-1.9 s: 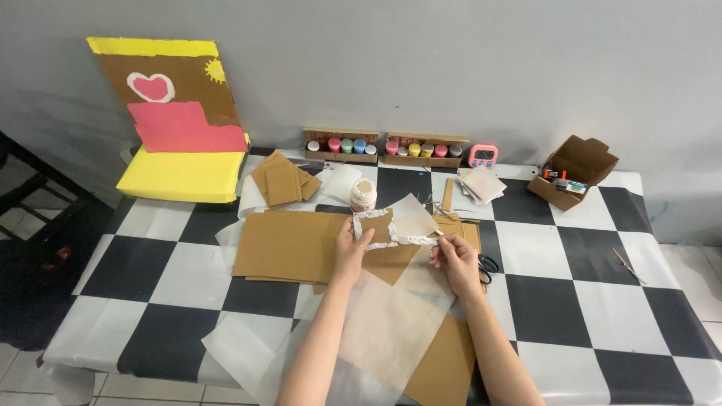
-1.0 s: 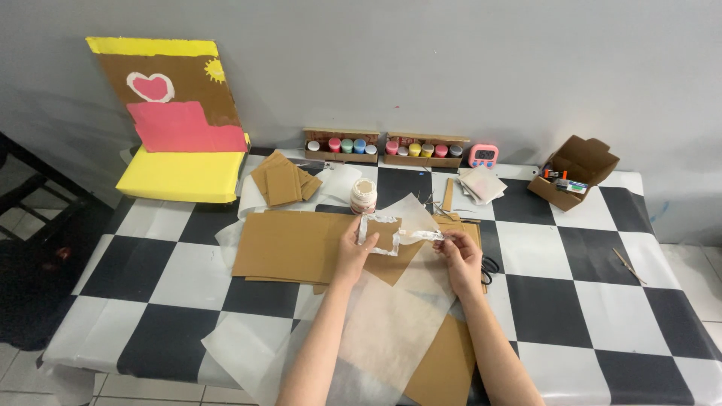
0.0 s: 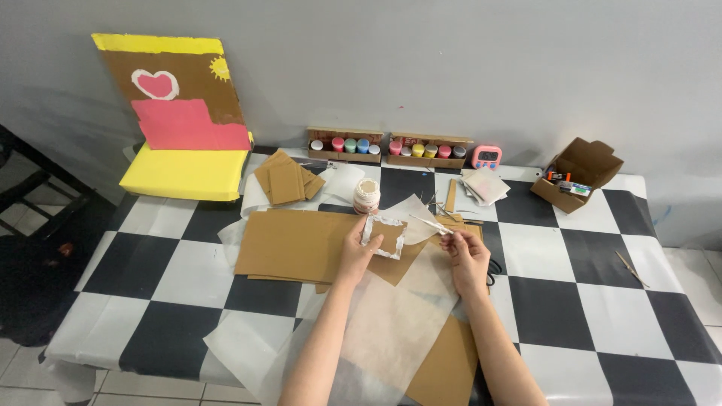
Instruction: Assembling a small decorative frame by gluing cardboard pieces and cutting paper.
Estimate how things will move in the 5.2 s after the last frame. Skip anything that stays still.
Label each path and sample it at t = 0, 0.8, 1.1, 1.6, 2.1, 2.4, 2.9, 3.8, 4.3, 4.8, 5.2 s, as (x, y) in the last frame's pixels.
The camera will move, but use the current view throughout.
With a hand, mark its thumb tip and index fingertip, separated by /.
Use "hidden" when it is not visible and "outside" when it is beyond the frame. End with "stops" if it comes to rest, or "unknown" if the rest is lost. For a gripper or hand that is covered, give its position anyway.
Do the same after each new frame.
glue-coated wooden stick: (432, 224) (374, 180) (373, 182) (375, 183) (390, 167) (397, 166) (379, 176) (373, 183) (378, 179) (393, 166) (425, 203)
right hand: (457, 234)/(452, 230) (378, 174)/(382, 171) (374, 182)/(378, 179) (375, 182)/(380, 180) (402, 154)/(406, 158) (416, 153)/(416, 155) (381, 175)/(384, 172) (375, 183)/(379, 182) (383, 170)/(386, 171) (408, 155)/(408, 155) (446, 204)/(443, 199)

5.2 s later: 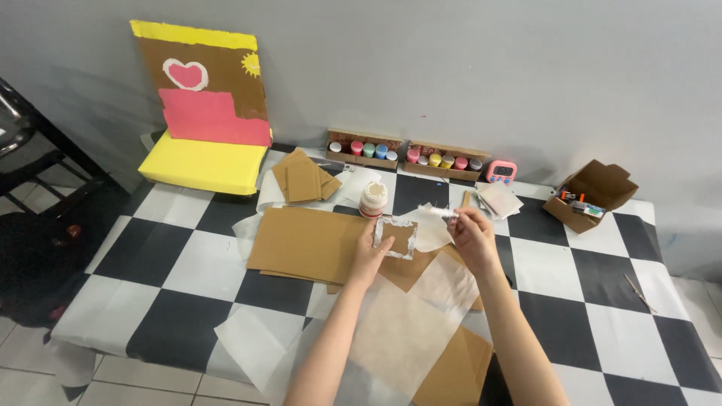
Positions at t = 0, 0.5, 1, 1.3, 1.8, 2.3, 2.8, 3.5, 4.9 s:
small cardboard square with white edges: (395, 237) (395, 240) (397, 241) (396, 242) (398, 243) (399, 244) (397, 243) (408, 257) (405, 248)
glue-coated wooden stick: (440, 212) (436, 238) (438, 238) (442, 238) (441, 236) (443, 236) (439, 237) (434, 240) (404, 178)
left hand: (398, 238)/(383, 212) (394, 242)/(383, 218) (397, 243)/(389, 221) (395, 242)/(386, 220) (397, 246)/(390, 223) (398, 246)/(391, 223) (395, 244)/(387, 222) (408, 260)/(408, 231) (403, 252)/(398, 228)
right hand: (462, 215)/(459, 210) (459, 246)/(459, 238) (460, 246)/(460, 238) (466, 246)/(465, 237) (466, 245)/(465, 236) (467, 245)/(467, 236) (466, 245)/(464, 236) (461, 246)/(458, 236) (414, 167)/(414, 163)

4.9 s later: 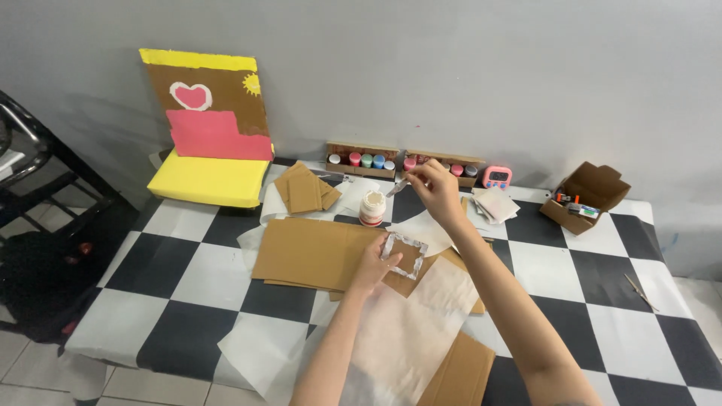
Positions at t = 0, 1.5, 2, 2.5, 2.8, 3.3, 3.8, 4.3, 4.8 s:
small cardboard square with white edges: (404, 255) (398, 250) (386, 241) (389, 242) (399, 250) (403, 252) (406, 249) stops
glue-coated wooden stick: (399, 186) (373, 198) stops
small translucent white paper square: (424, 232) (424, 232) (421, 232) (414, 254) (428, 251) (411, 256) stops
left hand: (402, 259)/(397, 235) (400, 251)/(390, 230) (386, 242)/(376, 225) (391, 243)/(382, 224) (402, 251)/(393, 231) (404, 254)/(396, 235) (378, 249)/(384, 237) (377, 258)/(384, 237) (379, 256)/(381, 238)
right hand: (408, 175)/(408, 171) (474, 228)/(478, 218) (446, 237)/(450, 221) (432, 263)/(440, 253) (426, 262)/(439, 241) (408, 275)/(423, 240) (411, 273)/(427, 235) (413, 275)/(421, 237) (425, 271)/(425, 240)

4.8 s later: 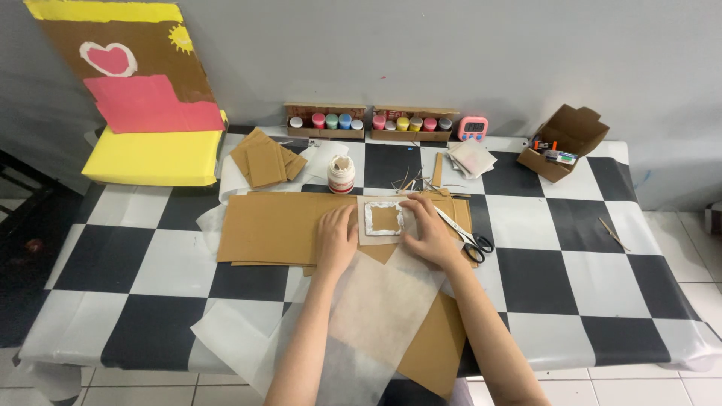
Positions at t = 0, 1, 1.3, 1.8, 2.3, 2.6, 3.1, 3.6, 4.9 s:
left hand: (354, 224)/(355, 205) (360, 227)/(360, 212) (360, 227)/(361, 212) (360, 228)/(362, 212) (359, 229)/(362, 212) (360, 228)/(362, 211) (360, 229)/(361, 212) (362, 230)/(366, 210) (378, 237)/(363, 192)
right hand: (403, 236)/(400, 204) (396, 239)/(389, 220) (398, 238)/(389, 222) (399, 238)/(390, 224) (399, 238)/(391, 224) (398, 239)/(390, 225) (399, 239)/(390, 225) (399, 239)/(391, 226) (399, 234)/(390, 213)

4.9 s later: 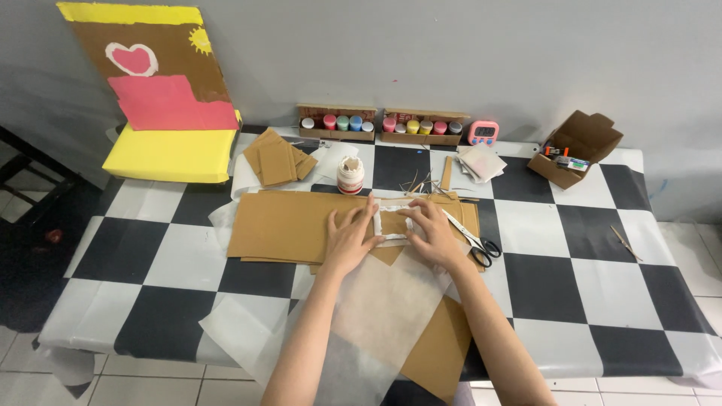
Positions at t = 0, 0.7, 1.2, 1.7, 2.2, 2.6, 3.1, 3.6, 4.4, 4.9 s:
left hand: (385, 237)/(371, 193) (381, 234)/(367, 192) (384, 242)/(369, 194) (384, 245)/(369, 194) (384, 246)/(368, 194) (382, 247)/(368, 194) (385, 249)/(368, 192) (385, 249)/(373, 197) (385, 249)/(372, 194) (384, 248)/(390, 222)
right hand: (407, 236)/(398, 214) (385, 233)/(387, 228) (389, 237)/(382, 227) (388, 239)/(380, 228) (385, 238)/(381, 229) (388, 245)/(380, 235) (391, 238)/(386, 231) (389, 231)/(379, 217) (415, 209)/(402, 185) (423, 224)/(429, 196)

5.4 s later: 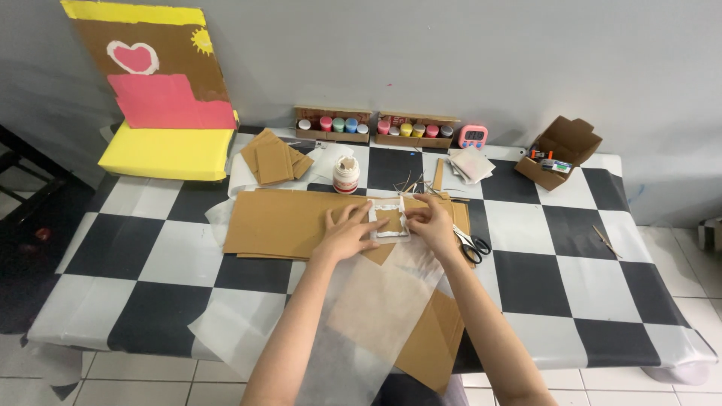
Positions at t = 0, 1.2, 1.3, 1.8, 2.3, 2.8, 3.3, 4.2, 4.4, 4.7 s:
left hand: (378, 245)/(387, 222) (399, 232)/(391, 189) (404, 235)/(395, 187) (406, 243)/(400, 185) (407, 245)/(401, 183) (406, 242)/(398, 183) (404, 241)/(398, 185) (395, 239)/(399, 183) stops
right hand: (406, 225)/(410, 197) (406, 235)/(397, 193) (406, 235)/(397, 193) (404, 240)/(392, 189) (403, 244)/(392, 188) (406, 229)/(400, 206) (403, 222)/(403, 213) stops

